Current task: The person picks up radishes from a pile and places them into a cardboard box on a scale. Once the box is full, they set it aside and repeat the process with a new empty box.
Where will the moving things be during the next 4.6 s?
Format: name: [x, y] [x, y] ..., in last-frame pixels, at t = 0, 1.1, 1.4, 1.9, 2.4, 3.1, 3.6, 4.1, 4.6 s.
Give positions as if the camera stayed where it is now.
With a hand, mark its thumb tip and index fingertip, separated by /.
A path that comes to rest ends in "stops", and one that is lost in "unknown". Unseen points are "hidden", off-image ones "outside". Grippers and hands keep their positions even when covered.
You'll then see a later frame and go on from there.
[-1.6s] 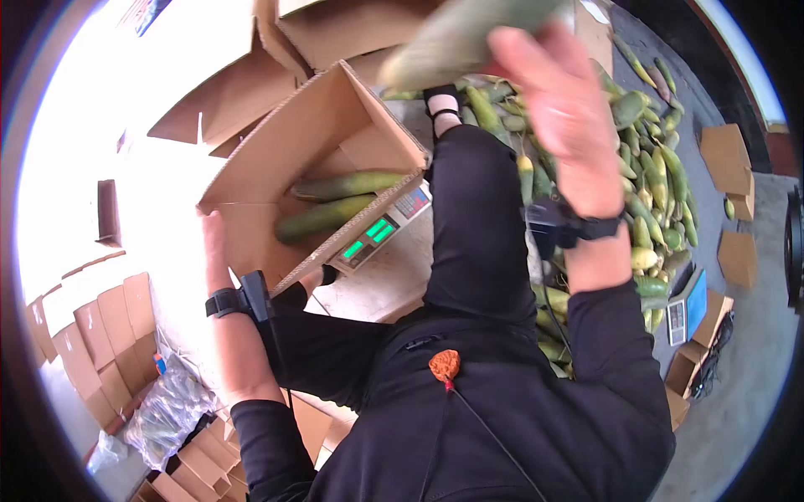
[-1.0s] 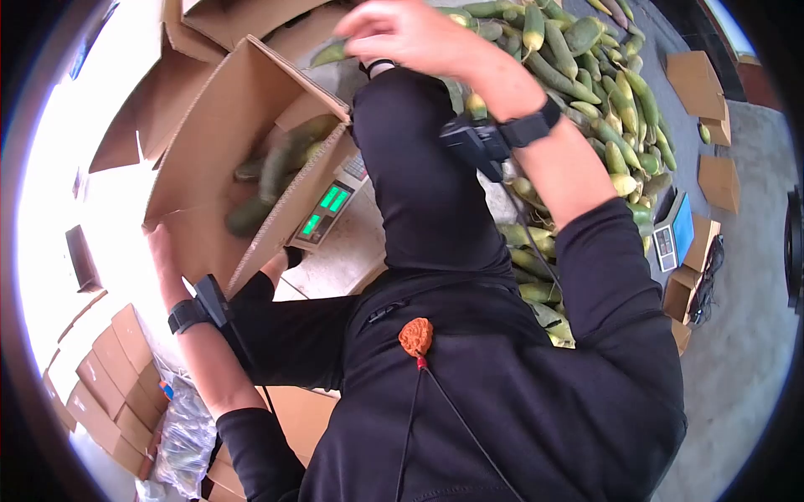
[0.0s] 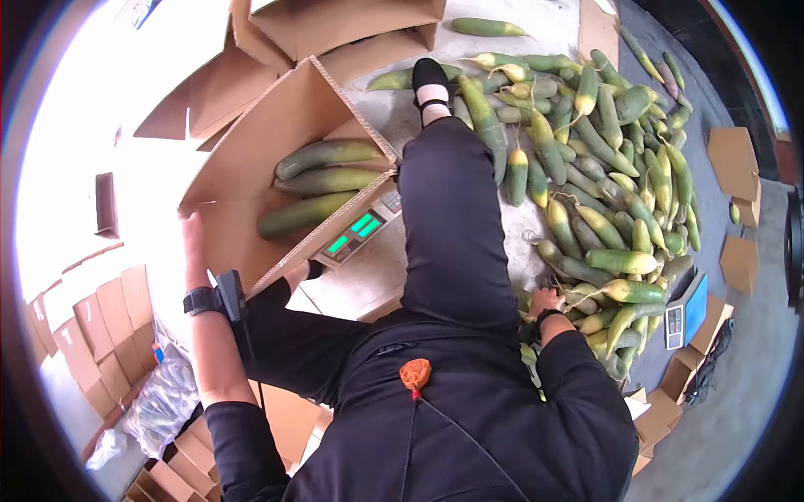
open cardboard box: [289, 176] [299, 170] [272, 169] [287, 168] [281, 172] [277, 173] [293, 169] [299, 166] [289, 157]
pale green radish: hidden [424, 71] [285, 188] [335, 206] stops
plump green and yellow radish: [634, 292] [634, 292] [634, 292] [634, 292] [634, 292] [640, 293] [643, 274] [390, 26] [265, 235]
left hand: [196, 212]/[199, 212] [199, 207]/[180, 199] [196, 208]/[182, 197] [195, 206]/[182, 197] [194, 208]/[180, 199] [190, 208]/[179, 201] [198, 206]/[186, 196] [203, 199]/[193, 198] [199, 205]/[186, 197]
right hand: [532, 312]/[537, 296] [448, 113]/[459, 58] [314, 181]/[298, 164] [490, 125]/[494, 115] [543, 293]/[543, 292] [608, 291]/[590, 297] [704, 259]/[688, 272] unknown

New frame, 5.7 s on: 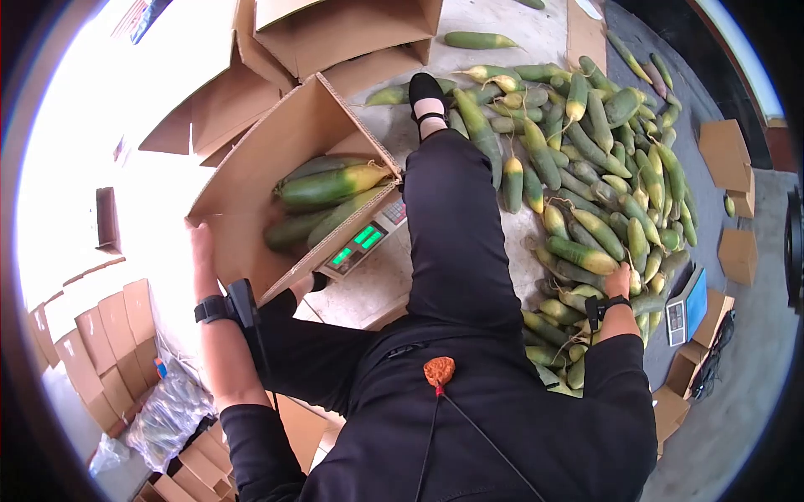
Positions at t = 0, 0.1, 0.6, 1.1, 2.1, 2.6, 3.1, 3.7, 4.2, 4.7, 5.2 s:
green radish with cream end: [583, 256] [583, 255] [577, 229] [351, 92] [268, 254] stops
curved light green radish: hidden hidden hidden hidden hidden hidden [570, 308] [612, 286] outside [288, 224] [292, 188]
left hand: [203, 222]/[186, 216] [203, 222]/[185, 216] [204, 223]/[185, 215] [204, 222]/[184, 212] [200, 219]/[199, 212] [196, 215]/[177, 213] [193, 220]/[182, 211] [202, 223]/[202, 217] [202, 221]/[185, 211] [200, 217]/[187, 205] [198, 217]/[195, 207]
right hand: [614, 273]/[620, 263] [615, 272]/[622, 267] [605, 208]/[612, 206] [456, 11]/[458, 3] [560, 207]/[561, 204] [567, 297]/[567, 287] [560, 292]/[560, 292] [654, 267]/[646, 282] unknown

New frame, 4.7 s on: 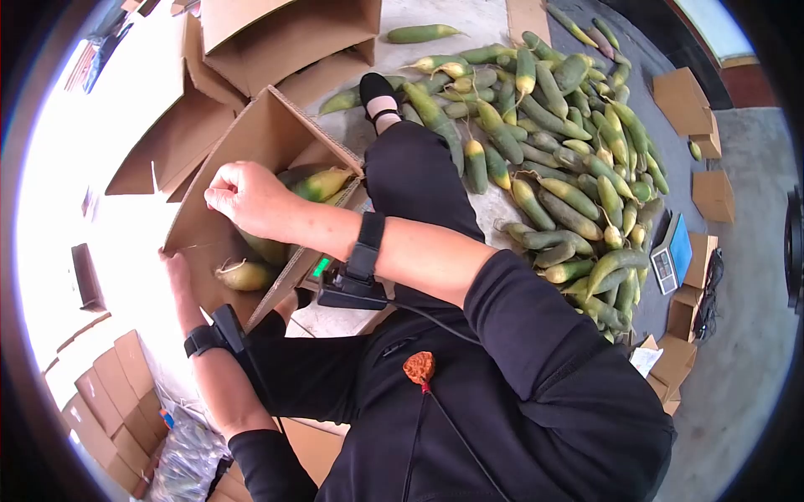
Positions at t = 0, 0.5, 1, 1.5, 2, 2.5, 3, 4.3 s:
curved light green radish: [261, 242] [260, 206] stops
short grey-green radish: [555, 255] [555, 255] [548, 258] [544, 238] [435, 66] [320, 206] stops
long dark green radish: [555, 240] [555, 240] [555, 240] [555, 240] [555, 240] [555, 240] hidden [560, 180]
right hand: [208, 194]/[218, 204] [530, 128]/[531, 131] [554, 244]/[570, 238] [549, 233]/[558, 219] [471, 72]/[488, 36] [320, 154]/[316, 146] [533, 185]/[533, 179] [551, 179]/[561, 160]

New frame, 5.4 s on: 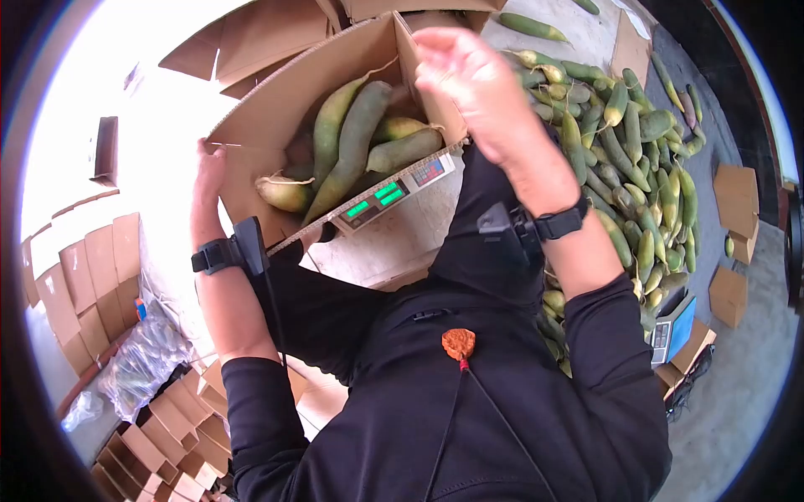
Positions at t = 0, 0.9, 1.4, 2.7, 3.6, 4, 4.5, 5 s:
small green and white radish: [593, 285] [593, 285] [585, 283] [401, 48] [296, 146] stops
right hand: [419, 68]/[413, 41] [561, 263]/[564, 257] [547, 285]/[548, 278] outside [585, 87]/[576, 83] [577, 215]/[575, 214] [549, 217]/[546, 216] [563, 227]/[562, 229]

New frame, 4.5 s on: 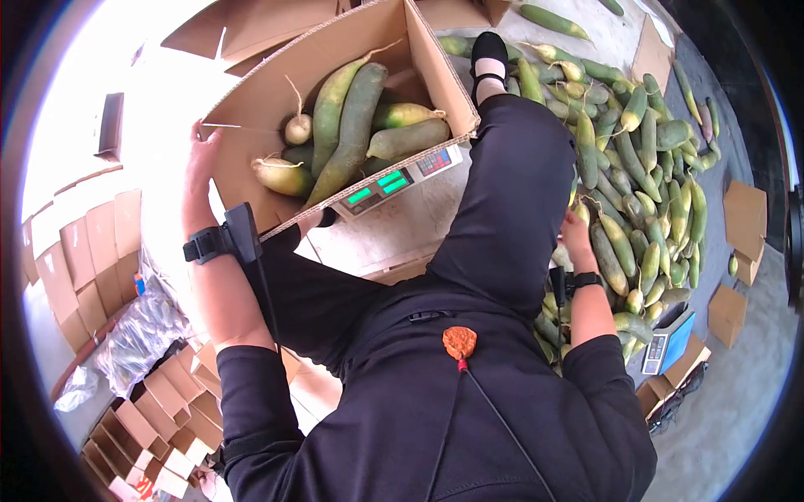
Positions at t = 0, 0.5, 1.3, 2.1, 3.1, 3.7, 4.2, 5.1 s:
open cardboard box: [339, 113] [332, 117] [327, 116] [339, 114] [337, 118] [333, 118] [320, 125] [156, 205]
small pale green radish: [563, 258] [563, 258] [566, 257] [597, 185] [385, 85] [401, 94] stops
left hand: [220, 128]/[196, 121] [218, 133]/[202, 127] [213, 137]/[189, 136] [223, 132]/[205, 126] [233, 131]/[209, 121] [231, 140]/[211, 137] [235, 173]/[235, 186] [143, 267]/[147, 271]
right hand: [555, 219]/[553, 218] [569, 230]/[568, 231] [525, 242]/[529, 236] [630, 202]/[633, 204] [347, 74]/[343, 71] [411, 22]/[452, 22] [423, 53]/[447, 48] [160, 95]/[181, 72]

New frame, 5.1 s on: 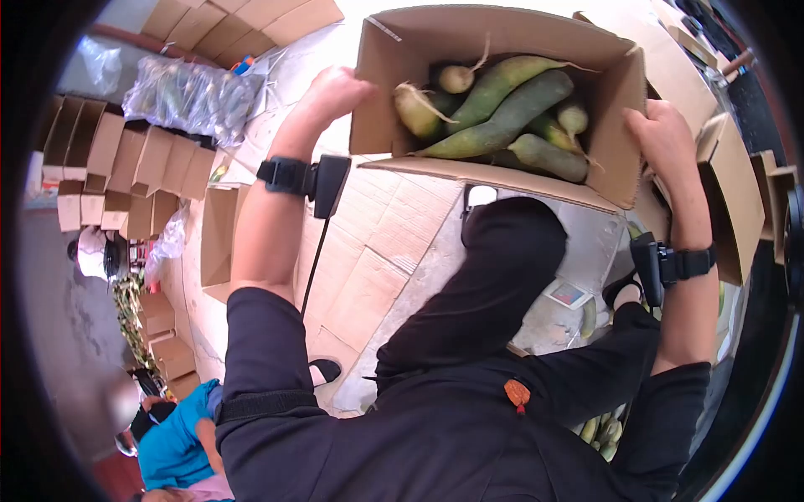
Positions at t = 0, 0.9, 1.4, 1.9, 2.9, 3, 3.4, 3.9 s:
open cardboard box: [496, 107] [310, 319] [331, 329] [331, 329] [331, 329] [331, 329] [331, 329] hidden
open cardboard box: hidden [239, 234] [281, 195] [305, 202] [609, 190] [617, 205] [607, 209] [596, 194]
left hand: [373, 91]/[360, 96] [262, 323]/[257, 323] [271, 244]/[263, 232] [305, 220]/[303, 210] [632, 209]/[634, 199] [629, 219]/[631, 208] [609, 214]/[614, 208] [601, 194]/[609, 197]
right hand: [633, 112]/[642, 121] [365, 306]/[380, 308] [389, 254]/[401, 258] [664, 238]/[656, 241] [645, 357]/[641, 351] unknown

